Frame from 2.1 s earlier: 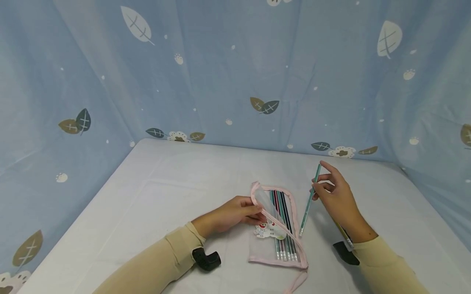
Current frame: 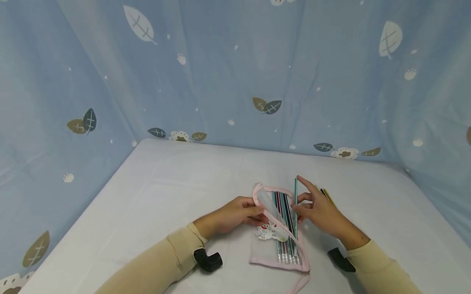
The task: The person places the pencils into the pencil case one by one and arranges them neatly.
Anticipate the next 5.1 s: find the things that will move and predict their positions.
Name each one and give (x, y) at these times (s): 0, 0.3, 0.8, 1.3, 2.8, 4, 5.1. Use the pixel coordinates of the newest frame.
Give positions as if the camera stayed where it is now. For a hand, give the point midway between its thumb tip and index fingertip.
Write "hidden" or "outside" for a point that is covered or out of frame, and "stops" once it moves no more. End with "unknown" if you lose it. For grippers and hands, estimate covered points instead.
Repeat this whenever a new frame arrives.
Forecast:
teal pencil: (296, 214) (295, 217) (293, 221) (289, 225) (284, 222) stops
gold pencil: (329, 203) (329, 203) (329, 203) (329, 203) hidden (333, 214) (330, 210)
right hand: (294, 192) (293, 194) (288, 202) (284, 211) (319, 199) (325, 203) (324, 193)

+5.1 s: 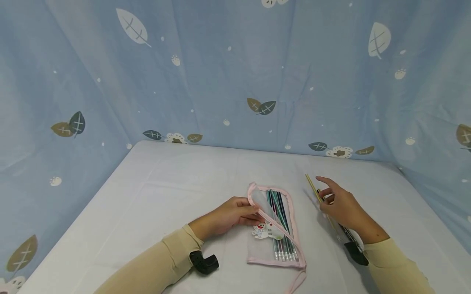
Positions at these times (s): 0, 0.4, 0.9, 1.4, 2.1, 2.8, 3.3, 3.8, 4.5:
gold pencil: (324, 207) (317, 203) (305, 199) (294, 201) (291, 207) (285, 213) stops
right hand: (319, 191) (317, 183) (304, 179) (295, 182) (290, 187) (281, 197) (282, 197) (285, 195) (284, 194)

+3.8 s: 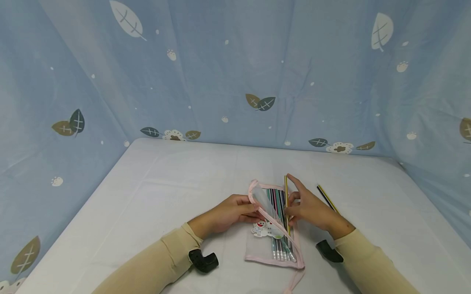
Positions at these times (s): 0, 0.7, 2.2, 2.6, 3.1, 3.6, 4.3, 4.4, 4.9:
right hand: (285, 193) (284, 192) (279, 196) (284, 193) (307, 190) (319, 192) (323, 197) (323, 198) (322, 201)

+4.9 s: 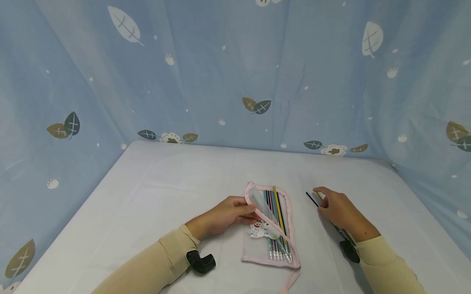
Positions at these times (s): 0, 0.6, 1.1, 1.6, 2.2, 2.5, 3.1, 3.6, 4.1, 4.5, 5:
black pencil: (328, 216) (327, 212) (327, 211) (326, 206) (322, 200) (319, 199) (303, 197) (288, 198) (284, 205) (281, 209) (280, 212)
right hand: (317, 202) (317, 198) (317, 195) (317, 187) (317, 181) (318, 177) (306, 171) (289, 170) (282, 178) (277, 182) (274, 188)

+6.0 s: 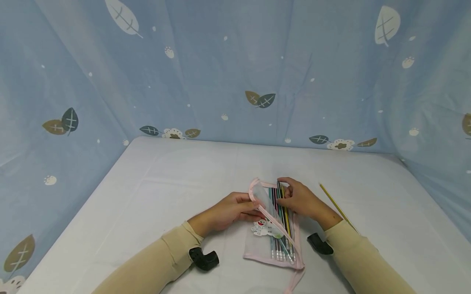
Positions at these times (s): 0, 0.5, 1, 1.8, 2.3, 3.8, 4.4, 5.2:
yellow pencil: (339, 209) (339, 209) (339, 209) (339, 209) (339, 209) (339, 211) (341, 205) (340, 197)
right hand: (275, 191) (280, 188) (296, 181) (318, 183) (323, 184) (329, 193) (327, 187) (335, 169)

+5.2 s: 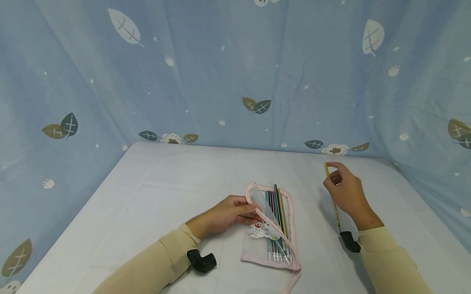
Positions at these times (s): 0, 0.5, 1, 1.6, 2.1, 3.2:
yellow pencil: (333, 198) (322, 197) (300, 203) (291, 210) (286, 215) (286, 222)
left hand: (258, 210) (258, 210) (258, 209) (258, 209) (258, 209) (275, 204)
right hand: (328, 171) (326, 166) (304, 172) (291, 180) (284, 188) (281, 192)

